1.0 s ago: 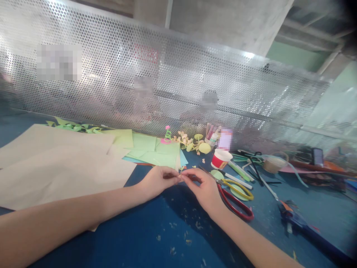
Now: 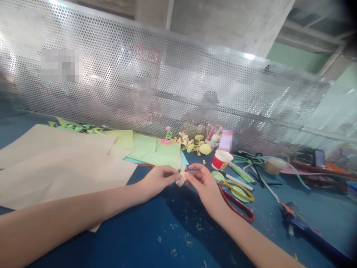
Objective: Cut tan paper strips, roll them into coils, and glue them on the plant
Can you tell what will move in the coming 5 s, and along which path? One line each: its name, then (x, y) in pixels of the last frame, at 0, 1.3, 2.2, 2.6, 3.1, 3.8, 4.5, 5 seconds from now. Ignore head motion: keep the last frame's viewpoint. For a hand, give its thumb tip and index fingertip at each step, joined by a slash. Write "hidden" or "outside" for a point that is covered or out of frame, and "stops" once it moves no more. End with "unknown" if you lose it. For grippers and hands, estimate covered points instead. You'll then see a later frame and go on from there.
tan paper strip: (182, 178) (178, 177) (176, 192) (179, 194) (199, 169) (192, 169) (193, 162) (189, 160)
right hand: (187, 173)/(189, 169) (188, 175)/(186, 171) (184, 178)/(184, 179) (185, 177)/(185, 178) (184, 176)/(187, 174) (184, 176)/(183, 181) (184, 174)/(185, 181) (187, 177)/(185, 176)

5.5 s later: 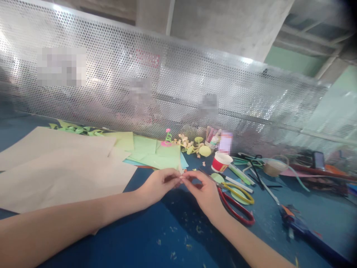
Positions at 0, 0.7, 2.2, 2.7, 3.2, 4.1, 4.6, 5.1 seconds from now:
tan paper strip: (180, 168) (182, 175) (178, 167) (180, 171) (188, 168) (189, 167) (185, 168) (183, 176)
right hand: (185, 179)/(183, 177) (186, 177)/(184, 178) (186, 179)/(186, 180) (183, 179)/(186, 173) (185, 178)/(186, 182) (186, 178)/(190, 180) (187, 178)/(184, 175) (186, 178)/(183, 180)

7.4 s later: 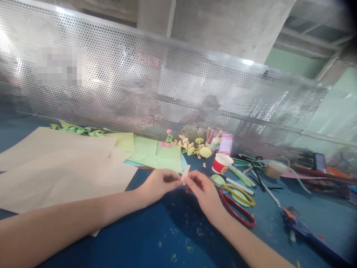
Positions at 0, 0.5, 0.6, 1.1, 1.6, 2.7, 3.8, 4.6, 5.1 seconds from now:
tan paper strip: (185, 175) (185, 174) (184, 175) (181, 183) (180, 181) (182, 176) stops
left hand: (184, 182)/(183, 184) (183, 182)/(183, 185) (182, 181)/(183, 184) (182, 179)/(182, 180) (179, 175)/(181, 179) (181, 177)/(182, 179) (184, 179)/(189, 173) stops
right hand: (187, 178)/(186, 180) (188, 180)/(183, 179) (188, 180)/(184, 179) (187, 178)/(186, 179) (184, 185)/(182, 179) (188, 177)/(190, 174) (187, 180)/(183, 175) (186, 179)/(185, 178) (187, 179)/(189, 178)

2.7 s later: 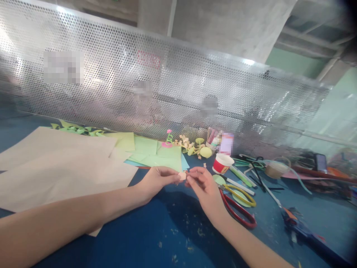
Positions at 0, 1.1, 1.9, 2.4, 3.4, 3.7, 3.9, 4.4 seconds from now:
left hand: (182, 178)/(182, 179) (184, 179)/(189, 173) (185, 178)/(188, 175) (185, 180)/(188, 175) (184, 180)/(188, 175) (184, 180)/(189, 174) (185, 182)/(189, 177) (184, 179)/(188, 173)
right hand: (189, 177)/(191, 174) (187, 180)/(184, 175) (186, 179)/(186, 178) (188, 179)/(189, 178) (187, 178)/(187, 175) (187, 179)/(187, 174) (186, 180)/(188, 176) (187, 179)/(187, 177)

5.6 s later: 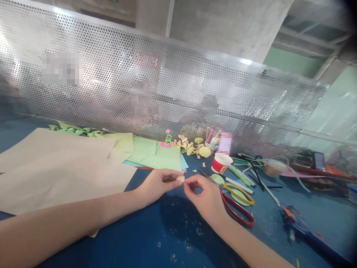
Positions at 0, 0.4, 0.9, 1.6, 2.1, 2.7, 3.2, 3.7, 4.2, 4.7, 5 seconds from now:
right hand: (188, 184)/(186, 187) (189, 189)/(191, 192) (190, 177)/(189, 176) (187, 183)/(186, 181) (190, 186)/(187, 189) (188, 184)/(184, 183) (188, 182)/(185, 180) (190, 186)/(187, 188) (189, 184)/(187, 186) (188, 185)/(186, 186) (189, 181)/(187, 179)

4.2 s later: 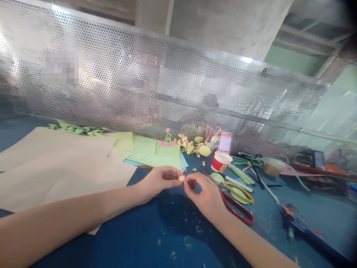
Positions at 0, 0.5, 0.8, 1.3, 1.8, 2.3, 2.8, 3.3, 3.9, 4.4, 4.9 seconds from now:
left hand: (183, 183)/(184, 177) (181, 184)/(180, 175) (181, 181)/(181, 175) (181, 184)/(182, 179) (183, 187)/(185, 182) (182, 180)/(183, 174) (183, 187)/(183, 177) (182, 181)/(183, 176) (183, 188)/(187, 185) (183, 182)/(184, 178) (184, 185)/(182, 177)

